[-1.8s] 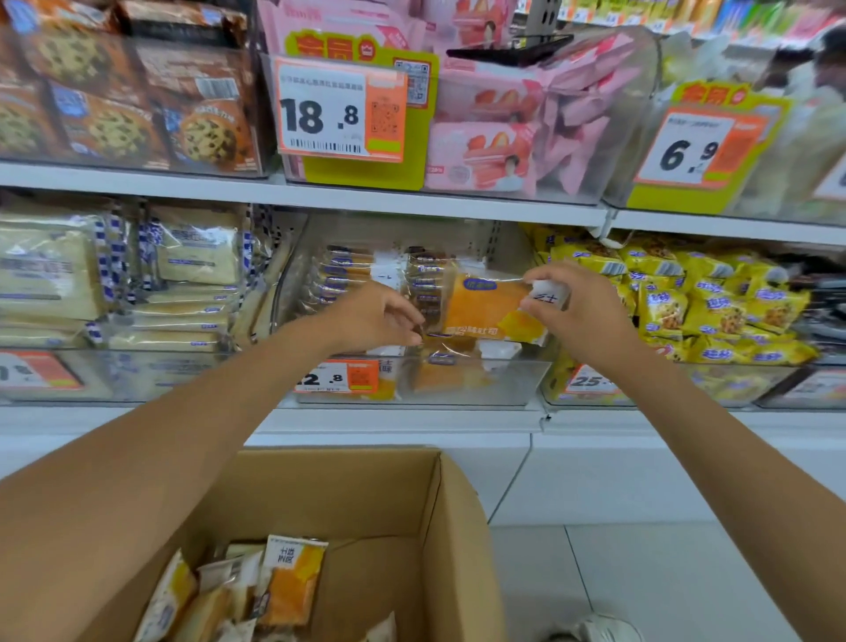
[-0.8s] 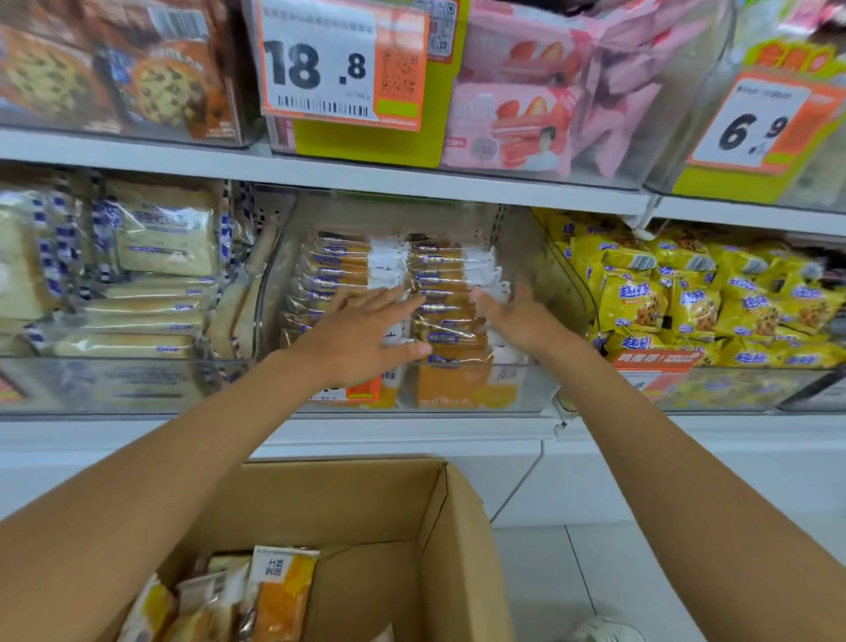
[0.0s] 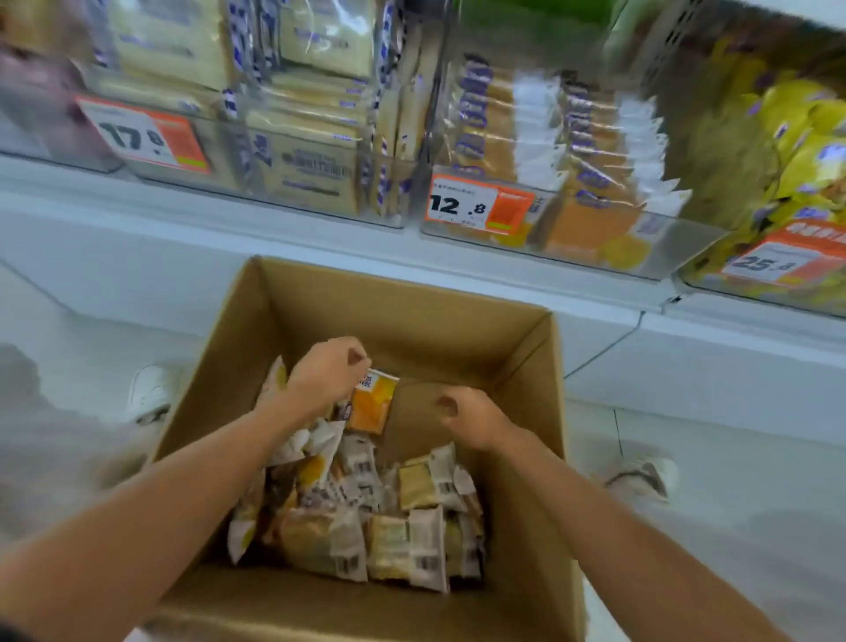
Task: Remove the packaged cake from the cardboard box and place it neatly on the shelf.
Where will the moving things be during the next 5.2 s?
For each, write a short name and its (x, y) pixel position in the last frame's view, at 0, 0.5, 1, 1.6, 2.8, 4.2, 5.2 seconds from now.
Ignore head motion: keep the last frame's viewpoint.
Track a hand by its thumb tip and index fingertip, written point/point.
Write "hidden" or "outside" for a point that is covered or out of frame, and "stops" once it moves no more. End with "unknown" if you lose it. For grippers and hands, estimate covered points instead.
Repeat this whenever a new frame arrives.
orange packaged cake: (428, 481) (410, 470) (376, 425) (317, 414) hidden hidden hidden
orange packaged cake: (407, 547) (407, 547) (407, 547) (394, 448) (668, 155) (675, 122) (663, 128)
left hand: (369, 358)/(368, 364) (348, 436)/(352, 427) (370, 395)/(365, 413) (315, 381)/(305, 387) (619, 194)/(613, 86) (620, 166)/(617, 117) (619, 169)/(619, 119)
right hand: (438, 419)/(435, 403) (424, 471)/(418, 471) (395, 393)/(394, 392) (405, 459)/(405, 444) (654, 208)/(709, 161) (662, 95)/(685, 70) (644, 82)/(682, 57)

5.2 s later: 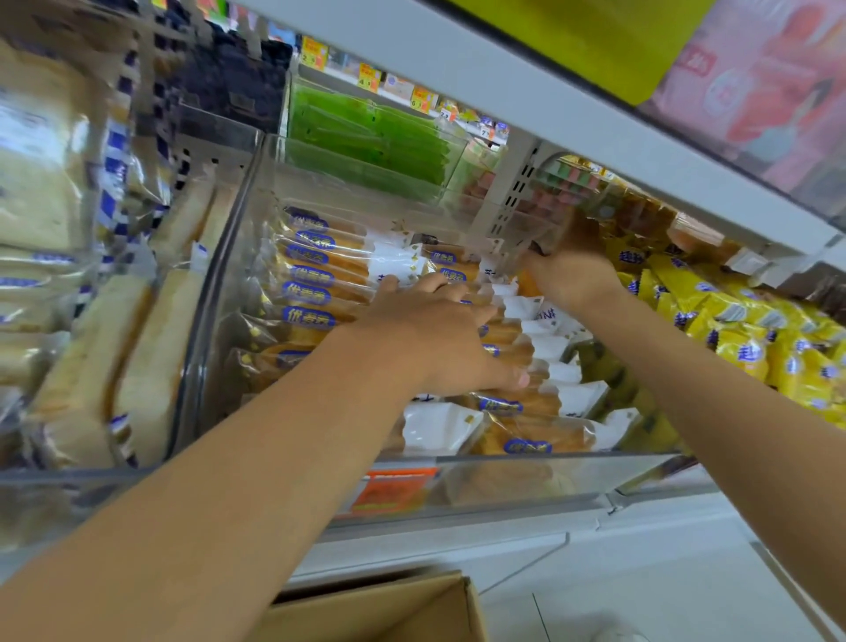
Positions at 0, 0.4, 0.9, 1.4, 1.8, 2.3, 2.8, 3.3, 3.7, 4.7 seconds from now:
orange packaged cake: (542, 302) (541, 297) (545, 295) (534, 295) (582, 311) (559, 308) (545, 311) hidden hidden hidden
left hand: (529, 376)/(502, 299) (530, 372)/(501, 298) (530, 373)/(504, 295) (530, 372)/(502, 297) (533, 371)/(502, 297) (523, 267)/(488, 278) (508, 299)/(468, 267) (507, 328)/(460, 269) (499, 315)/(458, 244) outside
right hand: (510, 252)/(538, 229) (523, 261)/(521, 259) (508, 247)/(540, 224) (503, 275)/(515, 246) (568, 269)/(574, 269) (516, 267)/(543, 245) (503, 248)/(514, 243) (499, 245)/(502, 240) (494, 270)/(490, 259) outside

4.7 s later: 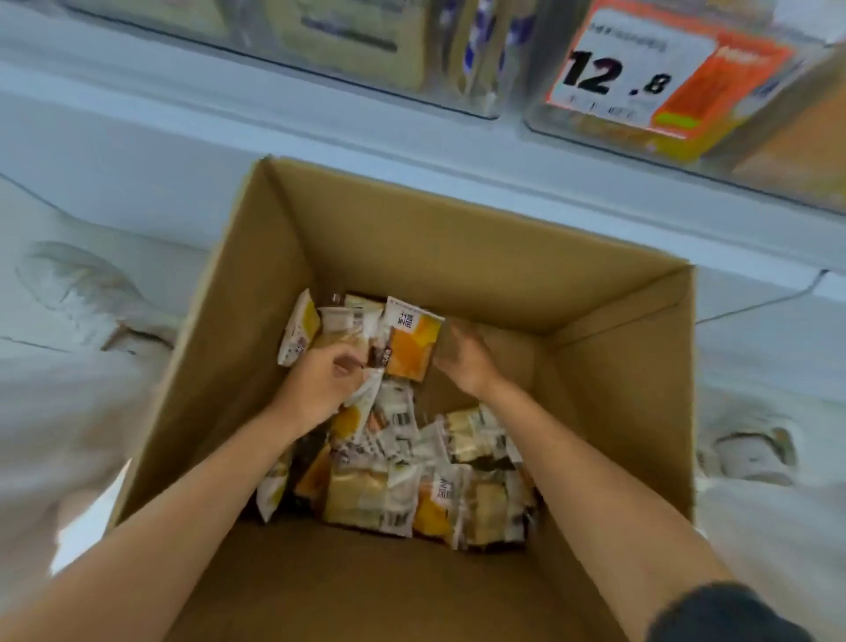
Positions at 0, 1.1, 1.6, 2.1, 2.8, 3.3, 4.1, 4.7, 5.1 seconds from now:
orange packaged cake: (410, 339) (354, 373) (392, 353) hidden hidden hidden hidden hidden hidden
orange packaged cake: (370, 495) (370, 495) (461, 390) (511, 327) (695, 344) outside outside outside outside
left hand: (363, 378)/(365, 373) (335, 376)/(329, 370) (395, 372)/(384, 352) (487, 287)/(502, 312) (666, 351)/(686, 331) outside outside outside outside
right hand: (432, 359)/(453, 324) (385, 488)/(394, 431) (457, 360)/(464, 379) (536, 323)/(560, 283) (693, 288)/(807, 134) outside outside outside outside

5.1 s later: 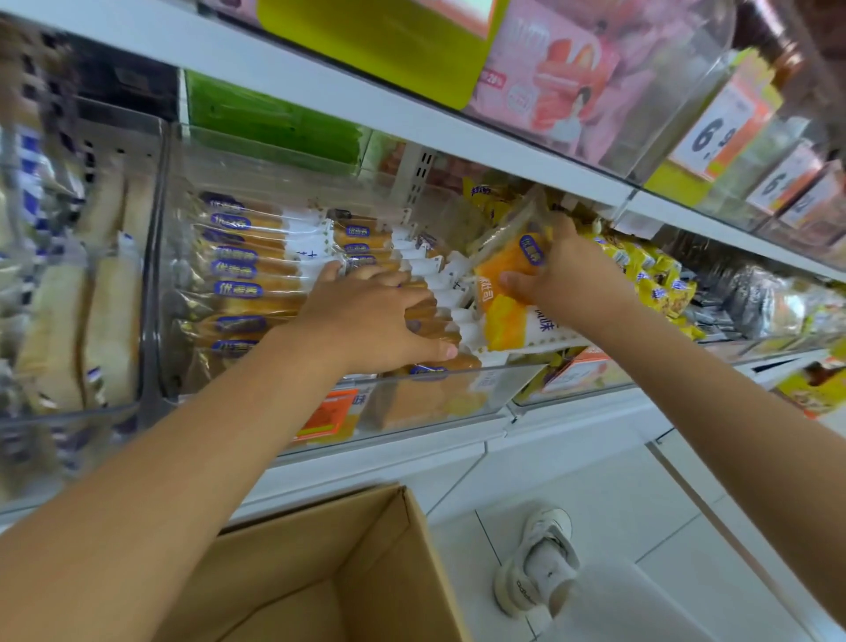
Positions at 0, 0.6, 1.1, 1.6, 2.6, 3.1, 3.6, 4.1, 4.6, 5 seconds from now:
orange packaged cake: (520, 285) (534, 279) (512, 280) (515, 300) (498, 304) (520, 303) (532, 300) (525, 321) (508, 300) (514, 312)
right hand: (503, 274)/(542, 227) (511, 281)/(530, 215) (487, 316)/(486, 276) (486, 301)/(467, 250) (462, 274)/(480, 232) (486, 273)/(476, 233) (487, 282)/(475, 249) (481, 310)/(474, 272) (449, 274)/(462, 219) (458, 270)/(477, 211)

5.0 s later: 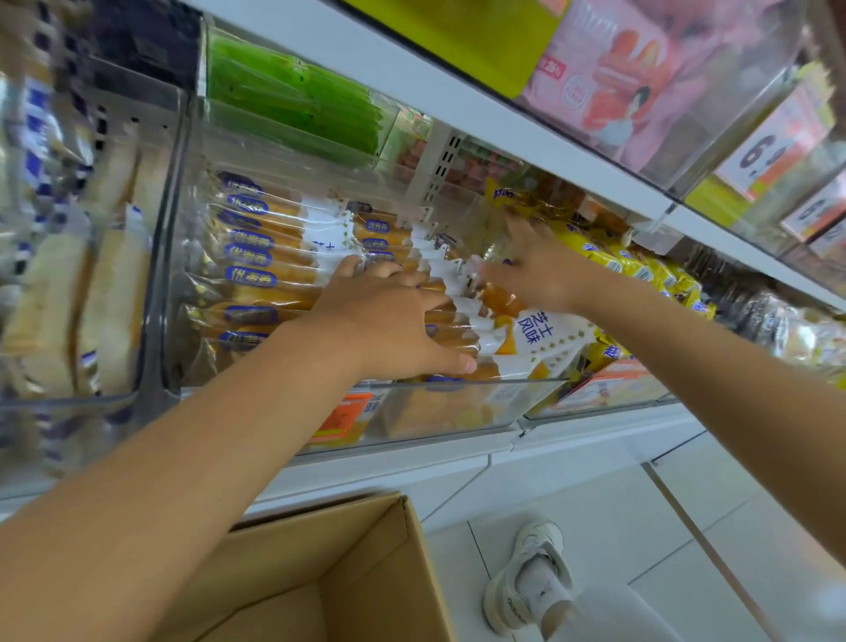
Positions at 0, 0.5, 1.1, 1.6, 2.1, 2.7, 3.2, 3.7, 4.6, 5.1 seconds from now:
orange packaged cake: (531, 322) (519, 331) (505, 331) (525, 343) stops
orange packaged cake: hidden hidden hidden outside outside outside outside outside (382, 267) (282, 144)
left hand: (479, 364)/(455, 293) (477, 364)/(453, 289) (478, 357)/(450, 284) outside outside outside outside outside (217, 174)/(154, 172) (214, 187)/(186, 183)
right hand: (478, 273)/(502, 213) (490, 335)/(486, 268) (469, 293)/(473, 273) outside/(253, 632) outside outside outside outside (394, 234)/(404, 235) (283, 105)/(336, 121)

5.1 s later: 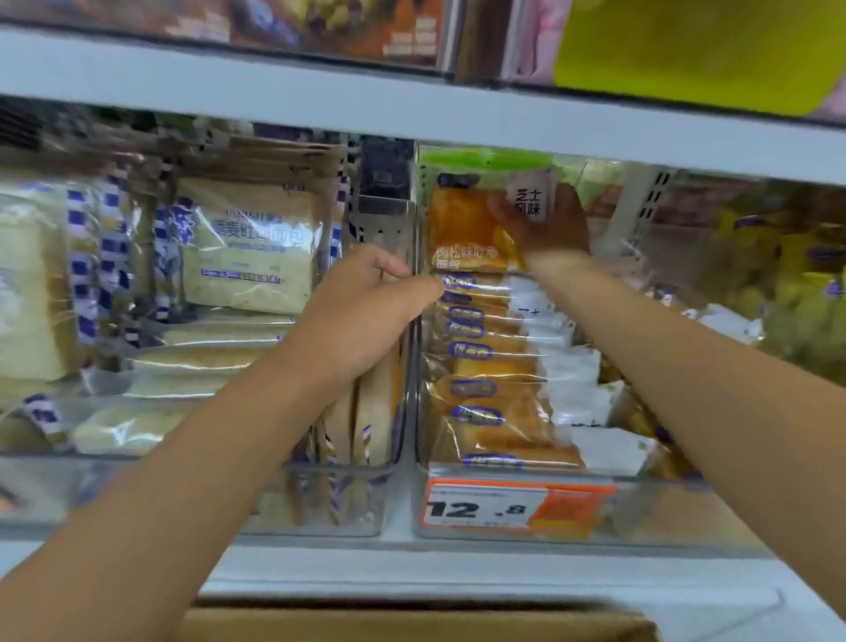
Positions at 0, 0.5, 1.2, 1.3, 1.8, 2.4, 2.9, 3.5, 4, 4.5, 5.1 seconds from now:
orange packaged cake: (486, 225) (481, 224) (528, 252) stops
orange packaged cake: outside outside outside outside outside outside outside outside outside outside (660, 363)
left hand: (442, 276)/(420, 276) (445, 273)/(420, 272) (433, 515)/(395, 524) outside outside outside outside outside outside outside (440, 277)/(404, 306)
right hand: (488, 191)/(532, 191) (454, 257)/(472, 167) (485, 478)/(486, 453) outside/(443, 639) outside outside outside outside outside outside/(486, 639) (623, 309)/(624, 294)

